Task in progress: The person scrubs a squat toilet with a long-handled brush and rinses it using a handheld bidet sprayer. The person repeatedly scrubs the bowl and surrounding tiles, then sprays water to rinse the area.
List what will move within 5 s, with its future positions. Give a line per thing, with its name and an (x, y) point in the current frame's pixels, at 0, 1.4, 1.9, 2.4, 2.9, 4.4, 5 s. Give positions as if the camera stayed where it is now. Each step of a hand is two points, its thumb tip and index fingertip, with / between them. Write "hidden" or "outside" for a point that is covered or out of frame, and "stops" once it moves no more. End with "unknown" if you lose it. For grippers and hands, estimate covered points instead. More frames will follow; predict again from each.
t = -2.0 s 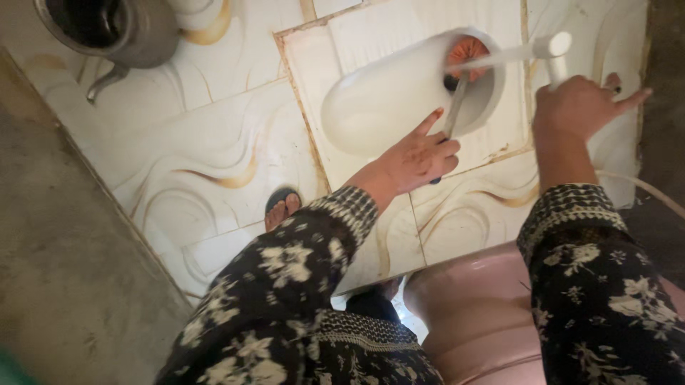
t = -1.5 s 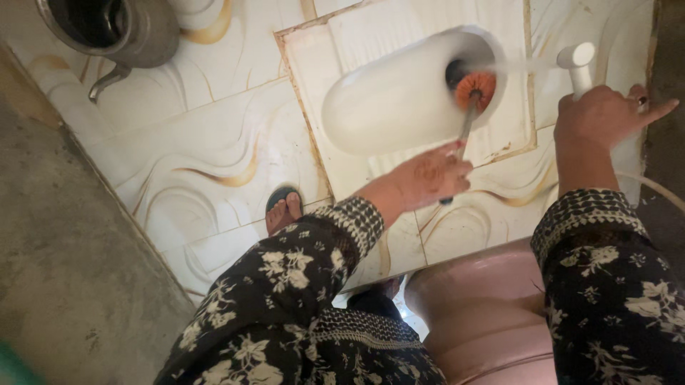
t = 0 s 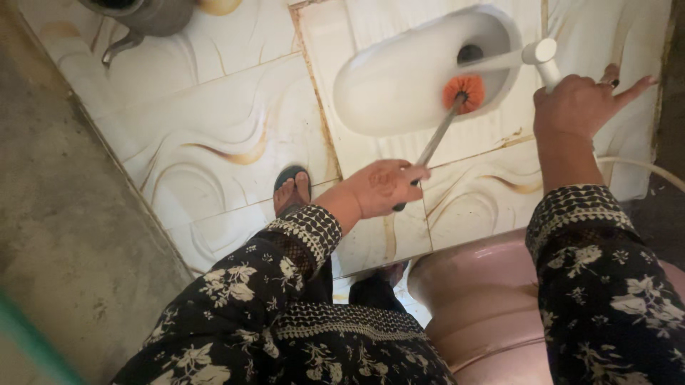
orange-bristled toilet brush: (437, 139) (428, 90) (397, 97) (436, 95) (441, 76) hidden hidden
white handheld bidet sprayer: (548, 72) (528, 46) (574, 29) (546, 46) (548, 39) outside outside
left hand: (404, 198)/(410, 198) (410, 139)/(397, 148) (373, 144)/(377, 144) (417, 147)/(420, 149) (432, 111)/(436, 119) unknown
right hand: (558, 96)/(571, 107) (533, 69)/(547, 80) (571, 57)/(588, 67) (542, 69)/(557, 74) (550, 66)/(561, 76) (674, 336)/outside outside

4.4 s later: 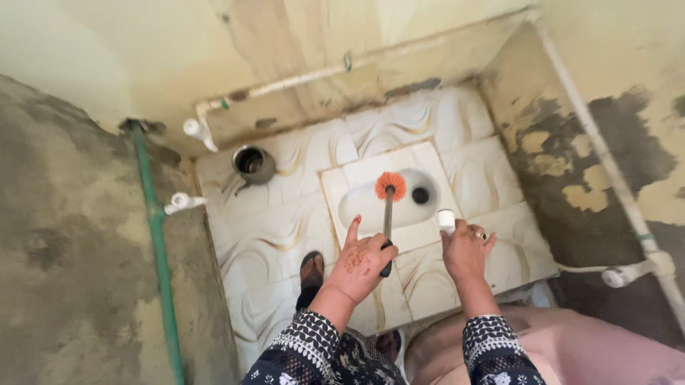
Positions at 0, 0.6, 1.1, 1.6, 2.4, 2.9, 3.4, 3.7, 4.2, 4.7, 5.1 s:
orange-bristled toilet brush: (387, 221) (386, 223) (392, 173) (414, 139) (520, 144) (536, 145) (574, 146) (640, 152) outside outside outside
white handheld bidet sprayer: (447, 227) (462, 238) (485, 214) (532, 195) (665, 217) outside outside outside outside outside outside
left hand: (380, 260)/(393, 255) (380, 266)/(392, 253) (391, 212)/(396, 197) (419, 167)/(421, 150) (533, 158)/(527, 144) (549, 160)/(546, 143) (583, 161)/(583, 142) (656, 169)/(648, 151) outside outside outside
right hand: (443, 234)/(457, 225) (442, 242)/(461, 234) (460, 224)/(479, 220) (497, 206)/(523, 206) (611, 220)/(641, 233) (636, 229)/(654, 246) (676, 242)/outside outside outside outside outside

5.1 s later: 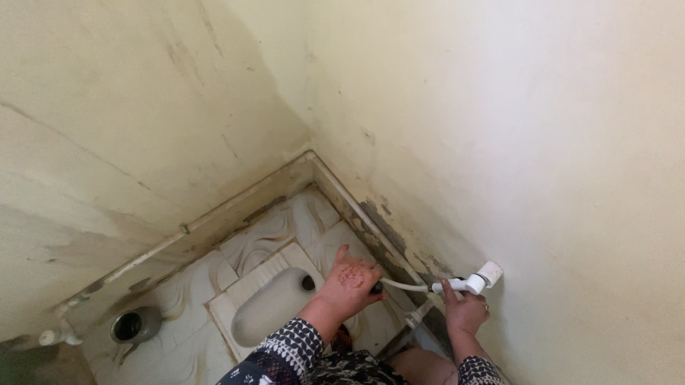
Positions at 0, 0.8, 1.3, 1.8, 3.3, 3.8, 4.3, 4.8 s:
orange-bristled toilet brush: (374, 287) (409, 278) (386, 272) (347, 261) (304, 190) (303, 176) stops
white handheld bidet sprayer: (461, 284) (477, 280) (471, 285) (467, 283) hidden hidden hidden hidden
left hand: (381, 298)/(372, 282) (423, 298)/(422, 277) (394, 288)/(393, 266) (352, 269)/(344, 251) (288, 224)/(281, 211) (287, 228)/(279, 215) (278, 240)/(270, 220) (246, 276)/(232, 249)
right hand: (443, 283)/(458, 290) (458, 278)/(473, 286) (453, 283)/(467, 287) (351, 277)/(353, 257) (306, 184)/(312, 182) (307, 176)/(312, 170) (296, 230)/(302, 208) (266, 268)/(269, 236)

